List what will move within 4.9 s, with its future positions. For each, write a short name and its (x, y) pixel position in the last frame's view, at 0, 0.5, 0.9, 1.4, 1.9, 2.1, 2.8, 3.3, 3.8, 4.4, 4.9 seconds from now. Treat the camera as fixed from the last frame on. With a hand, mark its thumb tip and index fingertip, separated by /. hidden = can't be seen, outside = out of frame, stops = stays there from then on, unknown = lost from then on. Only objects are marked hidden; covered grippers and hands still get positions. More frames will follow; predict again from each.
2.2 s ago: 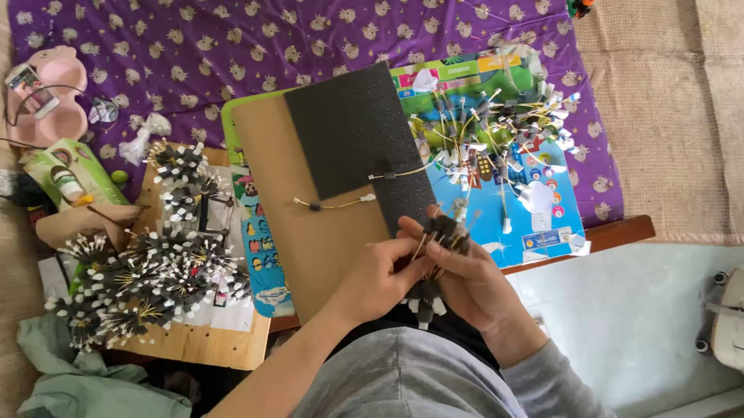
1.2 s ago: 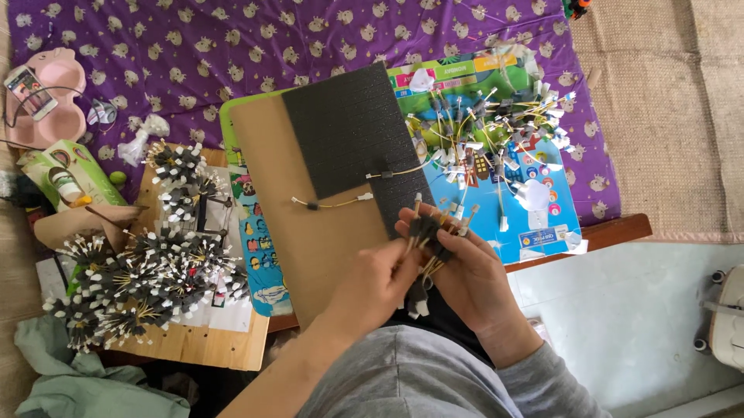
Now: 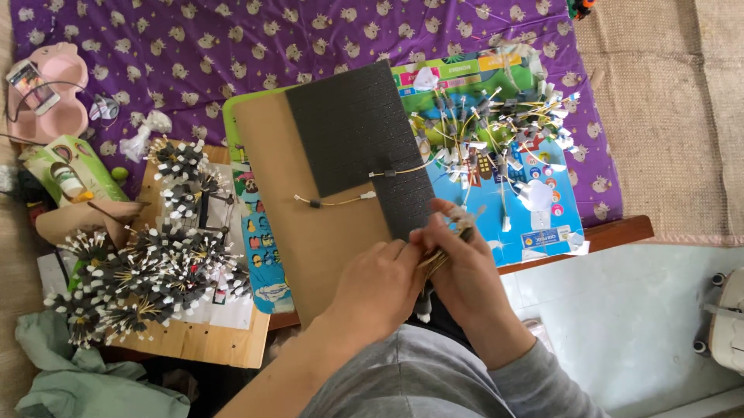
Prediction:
bundle of foam-wrapped wires: (437, 258) (425, 249) (398, 244) (420, 267) (470, 255) (460, 255) (451, 280) (448, 282) (446, 299) (455, 305) (464, 319)
yellow wire with white connectors: (335, 203) (335, 203) (335, 203) (335, 203) (335, 203) (333, 204) (403, 225) (400, 234) (369, 264) (392, 265) (362, 343)
dark grey foam strip: hidden hidden hidden hidden hidden hidden (380, 290) (296, 263) (394, 278) (413, 269) (401, 286)
left hand: (422, 268)/(415, 262) (426, 253)/(416, 273) (402, 231)/(413, 245) (419, 266)/(439, 273) (372, 220)/(373, 217) (348, 211)/(343, 208) (403, 284)/(399, 280) (290, 253)/(286, 239) (411, 270)/(399, 260) (421, 272)/(406, 268) (395, 280)/(401, 266)
right hand: (438, 219)/(433, 205) (468, 210)/(429, 189) (465, 243)/(431, 200) (442, 229)/(437, 193) (456, 212)/(438, 190) (442, 215)/(427, 215) (434, 243)/(427, 244) (431, 245)/(427, 245) (417, 268)/(421, 262) (422, 280)/(431, 276) (435, 295)/(429, 295)

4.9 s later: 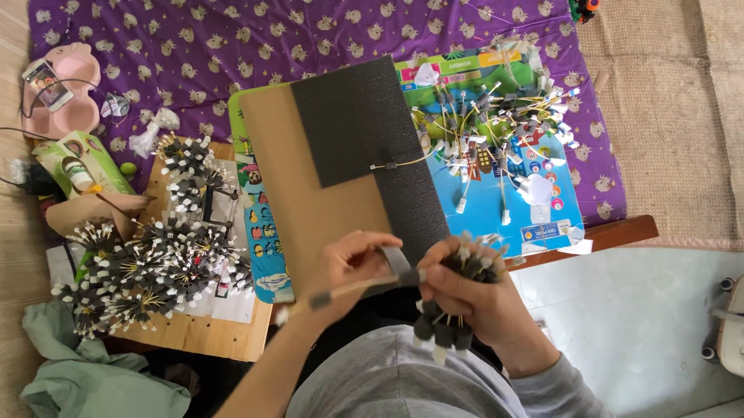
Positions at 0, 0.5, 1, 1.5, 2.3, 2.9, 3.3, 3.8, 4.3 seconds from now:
bundle of foam-wrapped wires: (458, 293) (458, 279) (453, 277) (449, 273) (441, 276) (445, 273) (456, 272) (486, 241) (470, 271)
yellow wire with white connectors: (351, 288) (365, 250) (343, 196) (329, 201) (306, 211) (361, 209) hidden hidden hidden
yellow wire with white connectors: (412, 161) (412, 161) (412, 161) (412, 161) (412, 161) (412, 161) (412, 161) (413, 188) (422, 211)
dark grey foam strip: (398, 264) (403, 245) (411, 241) (399, 231) (395, 246) (400, 288) hidden hidden hidden
left hand: (392, 260)/(398, 247) (397, 252)/(398, 194) (394, 250)/(409, 235) (375, 241)/(367, 181) (385, 235)/(402, 226) (414, 282)/(406, 291) (407, 253)/(413, 256) (404, 192)/(403, 193) (373, 231)/(369, 224)
right hand: (429, 270)/(424, 270) (423, 251)/(432, 259) (434, 244)/(441, 246) (412, 253)/(421, 246) (417, 243)/(420, 246) (424, 236)/(414, 229) (440, 231)/(430, 228) (483, 192)/(478, 180) (442, 233)/(432, 234)

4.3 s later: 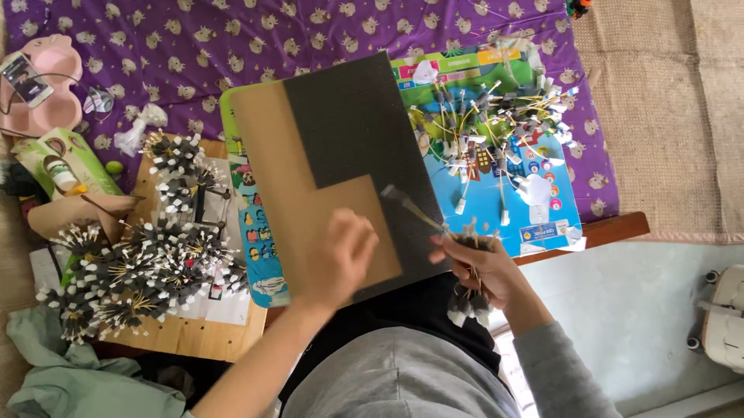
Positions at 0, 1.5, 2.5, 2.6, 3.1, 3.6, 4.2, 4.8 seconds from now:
bundle of foam-wrapped wires: (472, 276) (452, 292) (457, 295) (459, 292) (474, 312) (472, 287) (464, 292) (471, 294)
yellow wire with white connectors: (423, 216) (382, 238) (404, 234) (391, 230) (400, 326) (408, 247) (370, 237) (355, 264)
dark grey foam strip: hidden (394, 280) (412, 272) (415, 253) (405, 274) (429, 254) (413, 242) (411, 258)
left hand: (373, 237)/(369, 229) (406, 265)/(401, 258) (415, 248)/(405, 258) (418, 267)/(417, 246) (383, 248)/(409, 237) (424, 290)/(434, 284) (418, 275)/(417, 216) (419, 286)/(427, 237)
right hand: (444, 238)/(433, 239) (424, 265)/(436, 261) (416, 278)/(433, 277) (432, 265)/(442, 265) (435, 285)/(440, 292) (446, 244)/(459, 247) (437, 266)/(445, 257) (432, 268)/(433, 255)

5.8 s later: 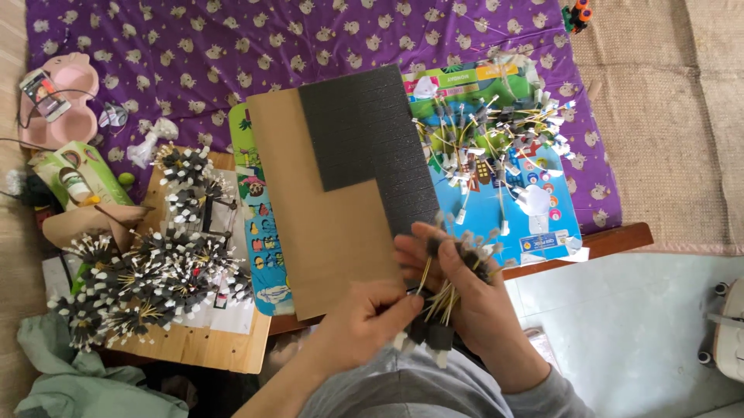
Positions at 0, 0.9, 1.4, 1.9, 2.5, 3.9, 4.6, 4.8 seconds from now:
bundle of foam-wrapped wires: (448, 293) (515, 316) (476, 281) (437, 258) (438, 271) (441, 265) (457, 288) (459, 293)
yellow wire with white connectors: hidden hidden hidden (378, 211) (423, 205) (422, 184) (389, 210) (390, 212)
small bunch of yellow wires: hidden (483, 120) (362, 214) (332, 227) (325, 228) stops
dark grey foam strip: hidden hidden hidden hidden hidden (371, 259) (413, 247) (415, 250)
left hand: (420, 299)/(386, 325) (490, 147)/(480, 151) (368, 248)/(382, 216) (366, 256)/(377, 233) (396, 209)/(367, 187) (406, 232)/(408, 179) (416, 248)/(412, 270) (419, 253)/(413, 276)
right hand: (448, 243)/(416, 228) (513, 272)/(497, 282) (460, 237)/(450, 238) (404, 256)/(396, 237) (431, 239)/(420, 239) (436, 233)/(425, 229) (429, 257)/(447, 255) (429, 263)/(442, 259)

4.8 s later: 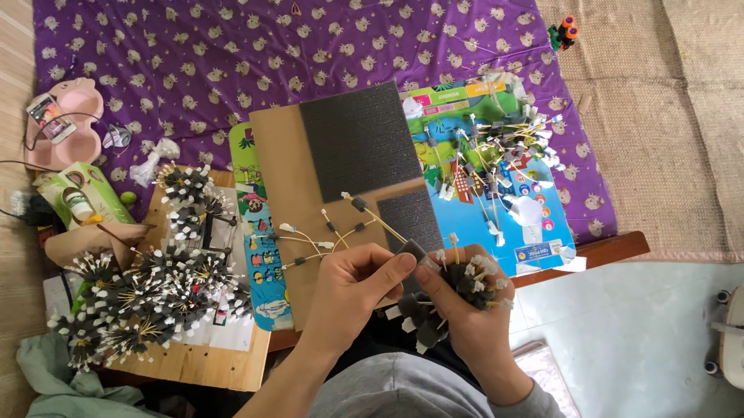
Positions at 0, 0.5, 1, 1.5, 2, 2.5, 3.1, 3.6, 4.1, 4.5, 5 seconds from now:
bundle of foam-wrapped wires: (451, 298) (452, 299) (446, 300) (454, 306) (464, 312) (469, 315) (476, 299) (468, 298) (466, 301) (469, 301) (462, 294)
yellow wire with white connectors: (382, 222) (383, 220) (368, 223) (353, 308) (371, 311) (374, 307) (382, 248) (380, 241) (367, 265) (362, 278) (393, 229)
dark grey foam strip: (408, 258) (407, 254) (402, 267) (397, 279) (400, 269) (406, 272) (427, 267) (421, 267) (414, 263) (414, 268) (401, 282)
left hand: (411, 259)/(406, 282) (408, 255)/(402, 280) (411, 247)/(400, 274) (397, 276)/(416, 260) (393, 261)/(402, 213) (410, 249)/(409, 237) (400, 296)/(426, 290) (407, 303)/(424, 290) (418, 297)/(421, 237) (425, 293)/(429, 253) (411, 283)/(406, 287)
right hand: (421, 270)/(434, 266) (417, 269)/(433, 268) (402, 280)/(411, 276) (434, 285)/(435, 274) (425, 309)/(436, 294) (421, 320)/(435, 309) (451, 275)/(478, 261) (439, 275)/(457, 269) (434, 286)/(452, 268) (434, 272)/(437, 270) (436, 266)/(446, 264)

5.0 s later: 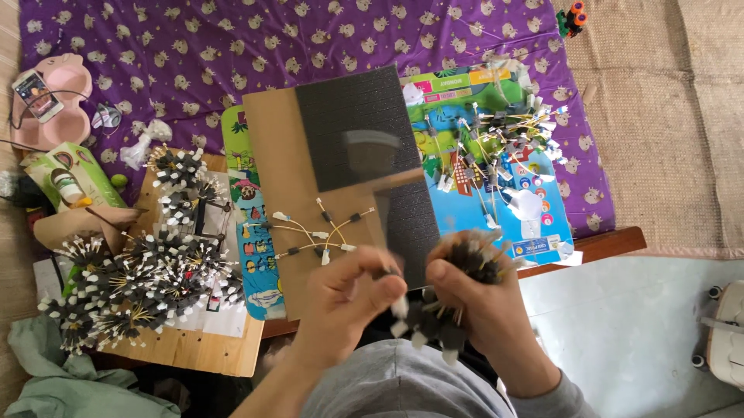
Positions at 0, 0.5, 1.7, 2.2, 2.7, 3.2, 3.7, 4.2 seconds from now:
bundle of foam-wrapped wires: (456, 294) (443, 292) (433, 267) (432, 266) (436, 277) (443, 281) (451, 292) (453, 297)
yellow wire with white connectors: hidden hidden (432, 213) (435, 215) (445, 223) (393, 204) (381, 211) (365, 219)
dark grey foam strip: hidden (394, 187) (403, 185) (421, 129) (386, 242) (407, 259) (422, 258) (416, 262)
left hand: (403, 283)/(397, 287) (413, 312)/(412, 319) (384, 212)/(375, 189) (412, 120)/(412, 136) (398, 225)/(402, 179) (410, 251)/(400, 259) (418, 251)/(410, 265) (417, 251)/(401, 270)
right hand: (431, 264)/(441, 262) (425, 258)/(427, 263) (430, 234)/(427, 234) (432, 235)/(431, 237) (431, 236)/(423, 233) (427, 240)/(425, 233) (429, 254)/(435, 247) (422, 272)/(429, 269)

